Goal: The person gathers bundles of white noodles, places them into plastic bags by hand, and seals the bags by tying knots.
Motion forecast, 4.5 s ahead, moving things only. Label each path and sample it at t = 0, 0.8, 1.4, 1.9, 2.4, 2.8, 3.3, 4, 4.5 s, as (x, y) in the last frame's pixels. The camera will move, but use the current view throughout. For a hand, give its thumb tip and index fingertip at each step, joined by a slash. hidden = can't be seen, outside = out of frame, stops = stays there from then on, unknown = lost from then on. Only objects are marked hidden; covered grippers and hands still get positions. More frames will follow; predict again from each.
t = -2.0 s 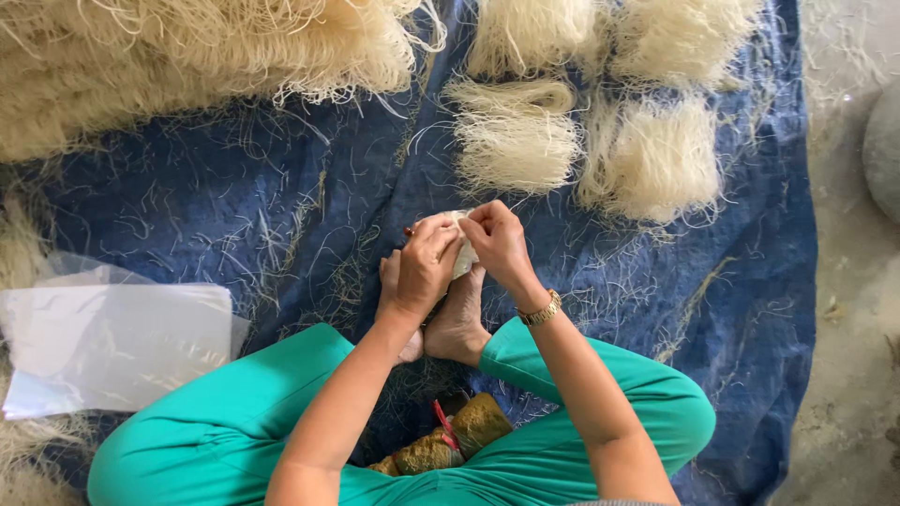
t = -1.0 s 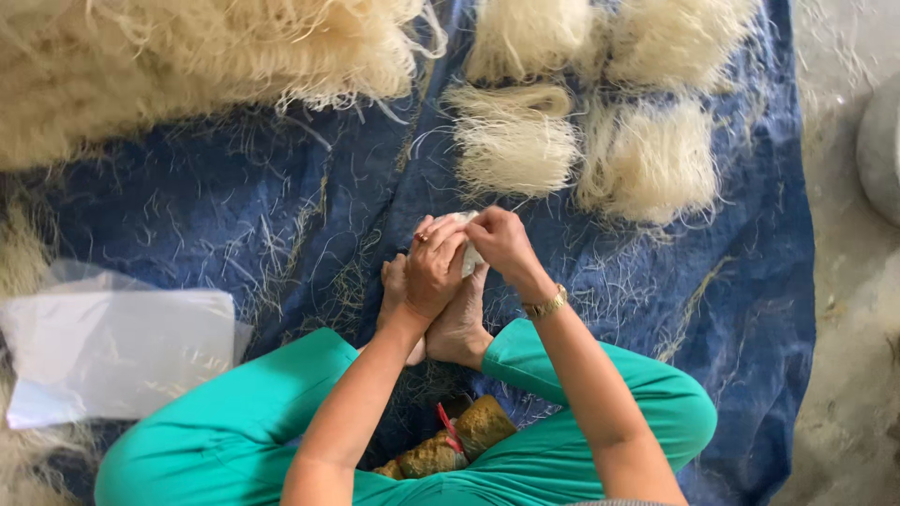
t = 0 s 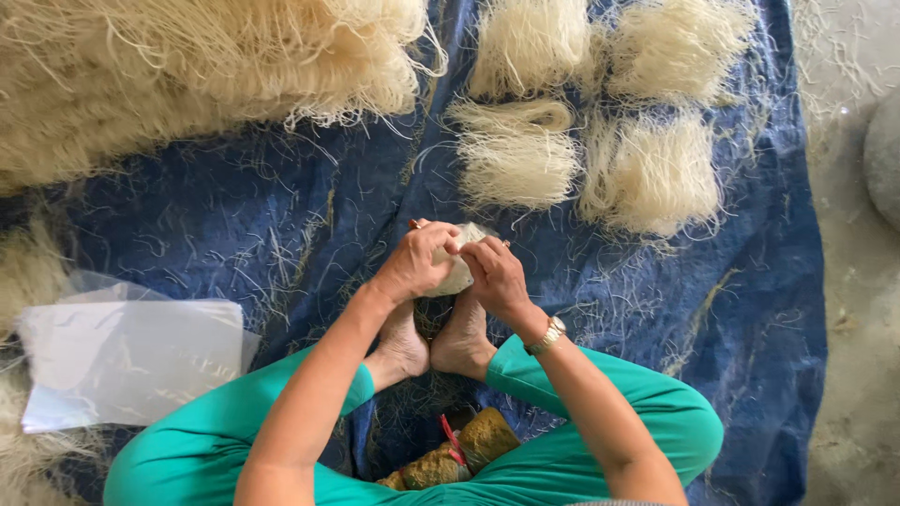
filled bag of white noodles: (456, 259) (455, 250) (458, 258) (460, 262) (466, 258) (459, 262) (456, 259) (439, 267) (379, 343)
left hand: (456, 268)/(452, 260) (460, 269)/(458, 283) (436, 284)/(433, 291) (453, 284)/(444, 266) (468, 276)/(467, 273) (448, 278)/(450, 250) (451, 279)/(441, 283) (441, 314)/(399, 258) (317, 383)/(303, 343)
right hand: (466, 261)/(461, 257) (462, 260)/(463, 257) (476, 276)/(467, 265) (481, 271)/(472, 266) (477, 285)/(471, 267) (485, 268)/(478, 261) (457, 281)/(448, 266) (453, 310)/(470, 274) (456, 362)/(464, 329)

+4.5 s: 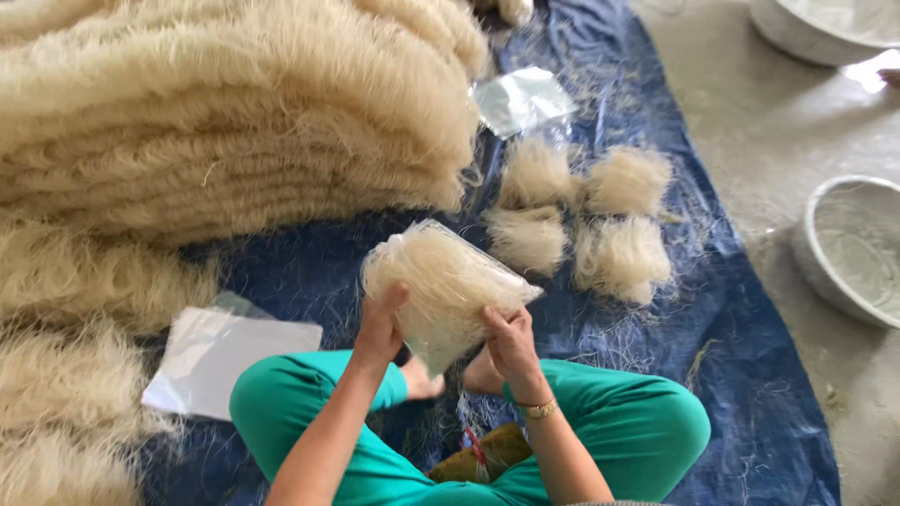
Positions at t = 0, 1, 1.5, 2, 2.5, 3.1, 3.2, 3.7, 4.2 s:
filled bag of white noodles: (443, 288) outside hidden hidden hidden hidden hidden hidden hidden
clear plastic bag: hidden hidden hidden (131, 354) (157, 362) (226, 345) (234, 341) (335, 302) (365, 301)
clear plastic bag: hidden hidden hidden hidden hidden hidden hidden (289, 308) (279, 334)
left hand: (412, 287)/(405, 274) (391, 239)/(382, 224) (324, 260)/(300, 259) (162, 366)/(162, 375) (205, 383)/(209, 384) (281, 368)/(281, 373) (282, 361)/(285, 368) (330, 314)/(323, 307) (287, 331)/(252, 326)
right hand: (486, 316)/(492, 302) outside (551, 311)/(550, 309) (323, 307)/(313, 300) (317, 350)/(306, 340) (365, 366)/(361, 362) (354, 357)/(352, 351) (376, 318)/(376, 314) (421, 311)/(424, 313)

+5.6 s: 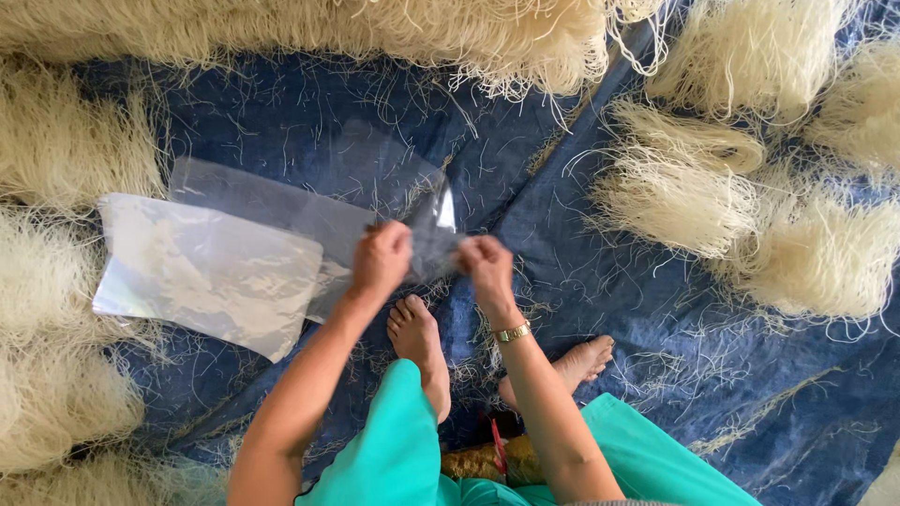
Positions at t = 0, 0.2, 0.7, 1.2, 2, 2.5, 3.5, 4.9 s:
bundle of white noodles: (678, 186) (678, 186) (678, 186) (678, 186) (678, 186) (649, 237) (597, 318) (534, 328)
clear plastic bag: (394, 204) (391, 215) (399, 179) (416, 204) (429, 199) stops
left hand: (406, 241)/(409, 247) (411, 244)/(413, 237) (407, 253)/(437, 200) (441, 276)/(470, 226) (561, 321)/(540, 305) (628, 229)/(617, 224) (602, 294)/(576, 275) (493, 290)/(475, 288)
right hand: (457, 251)/(458, 253) (473, 244)/(473, 245) (494, 248)/(529, 234) (475, 274)/(472, 245) (665, 166)/(696, 135) (634, 215)/(649, 204) (582, 317)/(588, 273) (536, 351)/(536, 298)

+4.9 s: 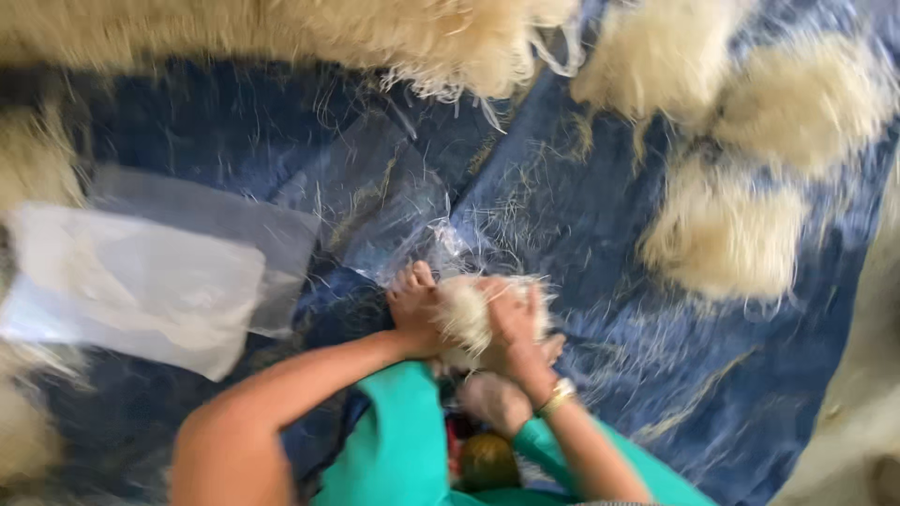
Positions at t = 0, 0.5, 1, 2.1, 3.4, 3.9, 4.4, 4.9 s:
bundle of white noodles: (481, 318) (462, 298) (460, 290) (476, 274) (470, 265) (452, 261) (436, 244) (429, 261)
clear plastic bag: (368, 197) (382, 190) (390, 181) (369, 196) (366, 202) (358, 192) (367, 190) (357, 194)
left hand: (441, 284)/(424, 283) (413, 266)/(396, 273) (403, 259)/(447, 244) (428, 272)/(426, 275) (444, 274)/(428, 274) (419, 268)/(420, 256) (466, 258)/(461, 255) (468, 265)/(472, 251)
right hand: (487, 342)/(483, 289) (455, 323)/(450, 291) (438, 334)/(418, 276) (442, 248)/(433, 239) (461, 320)/(479, 252) (447, 307)/(460, 262) (476, 286)/(455, 244) (467, 286)/(472, 235)

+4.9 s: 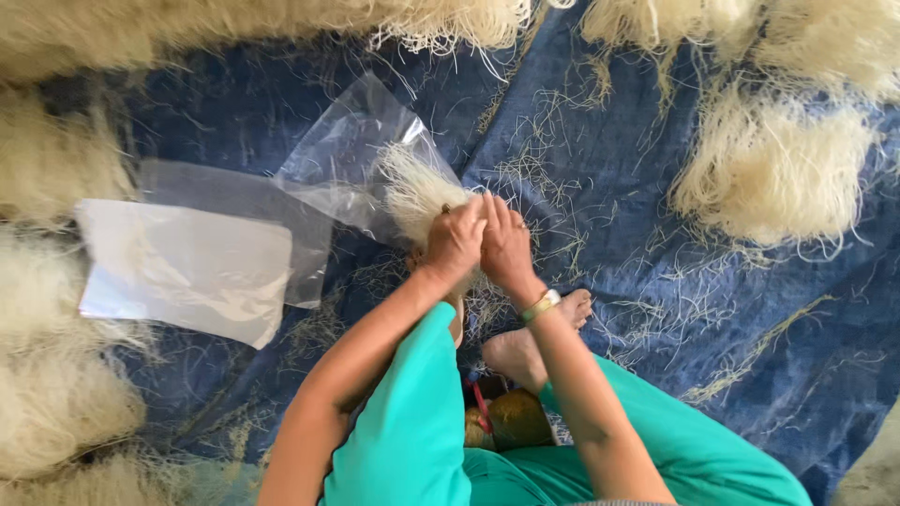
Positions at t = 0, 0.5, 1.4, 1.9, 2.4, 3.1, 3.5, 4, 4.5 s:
bundle of white noodles: (433, 218) (433, 220) (435, 246) (459, 242) (461, 227) (452, 211) (455, 219) stops
clear plastic bag: (368, 164) (367, 161) (401, 148) (417, 145) (420, 134) (436, 157) (422, 154) (413, 150) (423, 140)
left hand: (479, 226)/(483, 212) (467, 247)/(472, 210) (464, 238)/(468, 210) (465, 294)/(440, 222) (472, 247)/(445, 204) (463, 256)/(452, 237) (460, 256)/(433, 253) (462, 258)/(432, 251) (454, 228)/(456, 217)
right hand: (482, 250)/(483, 197) (448, 261)/(468, 205) (479, 251)/(487, 235) (526, 266)/(526, 242) (493, 237)/(515, 230) (485, 234)/(487, 215) (511, 219)/(515, 217) (518, 231)/(510, 236) (457, 257)/(492, 220)

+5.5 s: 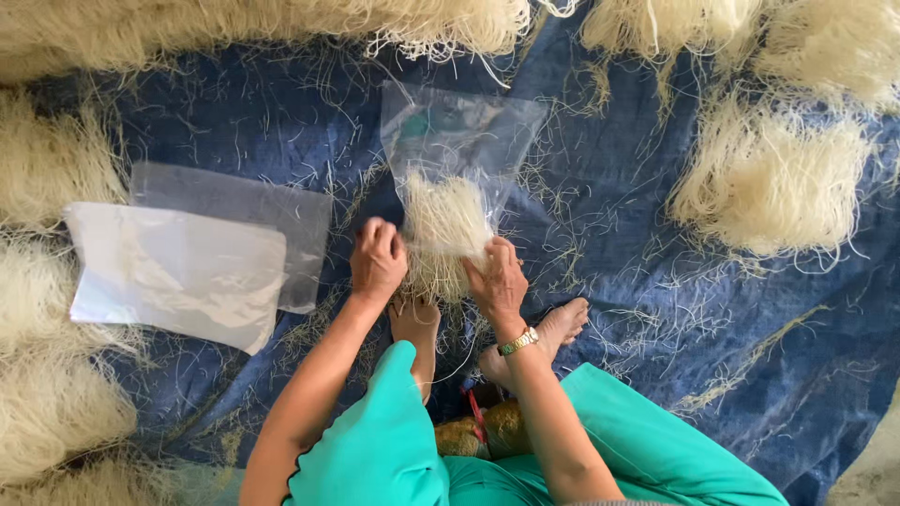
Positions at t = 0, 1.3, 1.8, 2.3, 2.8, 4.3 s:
bundle of white noodles: (444, 232) (506, 281) (511, 263) (505, 259) (543, 243) (539, 226)
clear plastic bag: (453, 166) (515, 239) (510, 219) (498, 219) (520, 197) (515, 197)
left hand: (399, 245)/(396, 246) (484, 258)/(481, 264) (508, 287)/(508, 288) (573, 304)/(592, 279) (504, 243)/(504, 215) (538, 267)/(533, 272)
right hand: (461, 268)/(487, 259) (539, 277)/(551, 270) (505, 300)/(503, 282) (548, 297)/(558, 286) (519, 288)/(536, 260) (569, 269)/(566, 248)

